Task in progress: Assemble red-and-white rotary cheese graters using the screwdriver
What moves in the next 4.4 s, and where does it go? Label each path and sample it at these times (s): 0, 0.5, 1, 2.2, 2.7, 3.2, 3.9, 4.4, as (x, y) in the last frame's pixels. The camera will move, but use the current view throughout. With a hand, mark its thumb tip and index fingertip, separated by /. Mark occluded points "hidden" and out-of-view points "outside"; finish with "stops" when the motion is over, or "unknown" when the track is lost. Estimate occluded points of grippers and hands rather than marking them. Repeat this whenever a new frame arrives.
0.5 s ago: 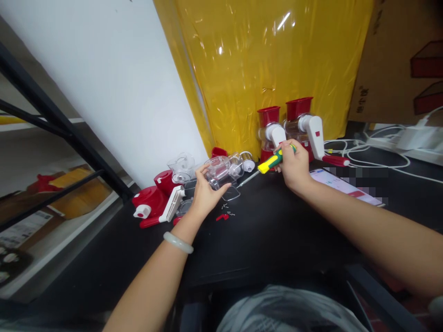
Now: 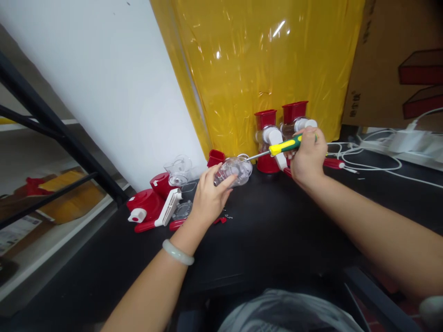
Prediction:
yellow-green screwdriver: (282, 148) (276, 152) (276, 153) (274, 156) (271, 156) (268, 157) stops
clear plastic grater housing: (233, 172) (232, 175) (234, 177) (237, 178) (237, 177) (237, 178) (234, 181) (235, 186)
left hand: (229, 188)/(235, 175) (229, 188)/(242, 178) (230, 189)/(244, 178) (231, 190)/(247, 181) (233, 191)/(246, 180) (229, 191)/(245, 179) (228, 194)/(244, 179) (231, 198)/(239, 175)
right hand: (310, 126)/(297, 136) (298, 132)/(292, 141) (297, 132)/(292, 142) (294, 134)/(288, 144) (290, 137)/(286, 145) unknown

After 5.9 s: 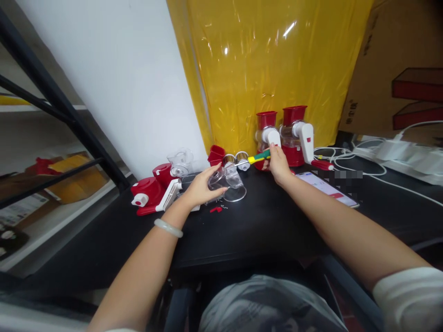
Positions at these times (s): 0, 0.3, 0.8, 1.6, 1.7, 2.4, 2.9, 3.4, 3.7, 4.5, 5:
right hand: (270, 142)/(267, 150) (271, 149)/(266, 149) (270, 142)/(267, 150) (269, 144)/(269, 150) (269, 143)/(268, 150) (270, 150)/(268, 150) (269, 146)/(267, 150) (271, 150)/(265, 151) (268, 146)/(266, 151) (272, 152)/(266, 151) (269, 147)/(267, 150)

